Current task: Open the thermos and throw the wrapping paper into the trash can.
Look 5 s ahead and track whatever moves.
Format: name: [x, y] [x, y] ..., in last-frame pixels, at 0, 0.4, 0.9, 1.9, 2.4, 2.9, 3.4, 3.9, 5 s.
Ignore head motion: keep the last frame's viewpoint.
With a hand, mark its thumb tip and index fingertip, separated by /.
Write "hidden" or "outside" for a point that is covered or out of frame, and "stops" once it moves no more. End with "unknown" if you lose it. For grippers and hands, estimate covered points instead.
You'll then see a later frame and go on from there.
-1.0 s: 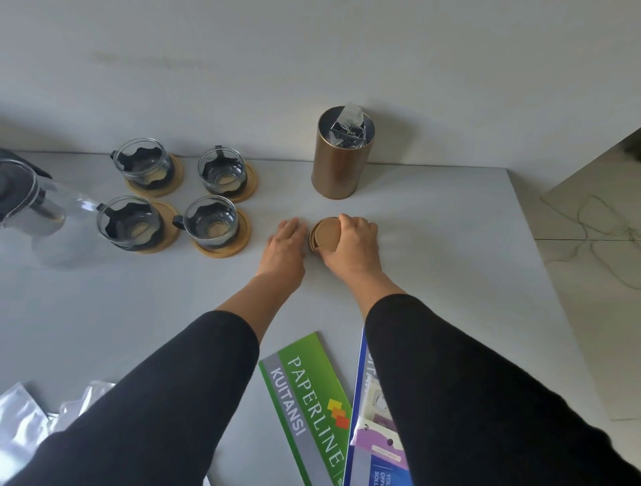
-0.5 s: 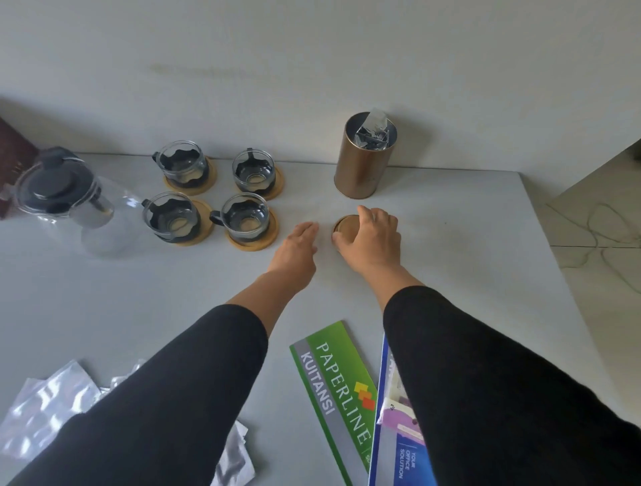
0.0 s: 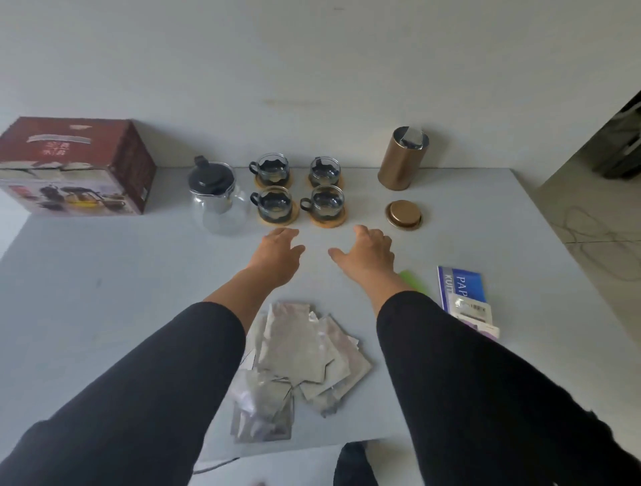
bunch of silver foil wrappers: [295, 366] [275, 362] [278, 356] [262, 356] [280, 352] [550, 383] outside [635, 440] outside
left hand: [301, 241]/[295, 225] [258, 391]/[235, 301] [266, 412]/[243, 319] [258, 393]/[232, 337] [274, 399]/[249, 328] [491, 391]/[504, 348] outside [623, 428]/[620, 425] outside
right hand: [330, 247]/[357, 228] [282, 347]/[331, 297] [277, 367]/[319, 321] [254, 360]/[274, 342] [270, 360]/[292, 346] [533, 364]/[551, 362] outside outside outside

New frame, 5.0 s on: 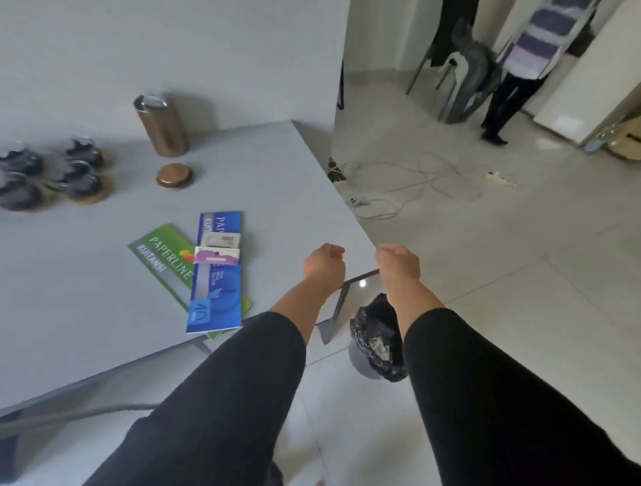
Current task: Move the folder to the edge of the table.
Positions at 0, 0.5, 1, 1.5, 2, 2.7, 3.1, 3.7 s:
blue Paperline receipt book: [216, 271] [216, 271] [217, 273] [202, 278] [216, 249] [237, 173] [235, 173] [230, 164]
small white and pink packet: [218, 248] [218, 248] [207, 248] [184, 250] [208, 219] [229, 149] [226, 145] [222, 138]
left hand: [328, 259]/[341, 249] [138, 268]/[131, 269] [159, 252]/[161, 253] [176, 255]/[165, 255] [195, 220]/[183, 220] [219, 148]/[214, 154] [218, 144]/[210, 148] [204, 137]/[193, 135]
right hand: [382, 253]/[378, 248] [222, 246]/[238, 263] [192, 248]/[218, 244] [181, 257]/[197, 250] [202, 224]/[219, 226] [224, 153]/[239, 156] [225, 146]/[238, 151] [228, 133]/[247, 137]

